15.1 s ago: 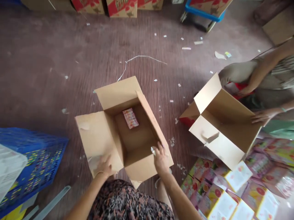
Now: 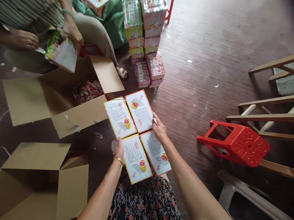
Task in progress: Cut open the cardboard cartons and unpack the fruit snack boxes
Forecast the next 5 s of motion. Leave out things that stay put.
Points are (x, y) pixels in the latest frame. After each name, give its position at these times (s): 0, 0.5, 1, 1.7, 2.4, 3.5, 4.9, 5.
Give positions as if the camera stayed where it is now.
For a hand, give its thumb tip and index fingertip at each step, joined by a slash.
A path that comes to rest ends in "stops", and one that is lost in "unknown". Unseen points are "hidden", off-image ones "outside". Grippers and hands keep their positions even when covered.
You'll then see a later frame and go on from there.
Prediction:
small pale green utility knife: (155, 120) (157, 121) (112, 164) (108, 120) (112, 122) (120, 120) (125, 137) (124, 138)
left hand: (121, 136)/(124, 134) (112, 146)/(110, 142) (107, 164)/(117, 168) (107, 123)/(111, 125) (111, 124)/(115, 126) (120, 122)/(123, 123) (125, 138)/(127, 140) (124, 139)/(126, 141)
right hand: (152, 120)/(153, 113) (150, 124)/(149, 115) (104, 163)/(105, 153) (117, 121)/(114, 113) (115, 121)/(115, 113) (114, 123)/(114, 115) stops

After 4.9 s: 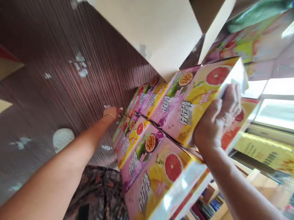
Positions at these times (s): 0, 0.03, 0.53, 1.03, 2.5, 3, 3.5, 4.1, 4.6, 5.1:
small pale green utility knife: (120, 109) (118, 108) (54, 165) (154, 156) hidden (128, 125) (119, 127) (121, 122) (81, 147) hidden
left hand: (122, 110)/(118, 113) (120, 111)/(116, 114) (49, 167)/(49, 178) (154, 163)/(143, 160) unknown
right hand: (218, 104)/(231, 85) (218, 104)/(231, 85) (220, 164)/(220, 141) (178, 177)/(179, 157) (180, 185)/(183, 166) (180, 187)/(185, 170) (179, 188)/(182, 171) (176, 192)/(175, 177) (170, 172)/(173, 155) outside/(194, 182)

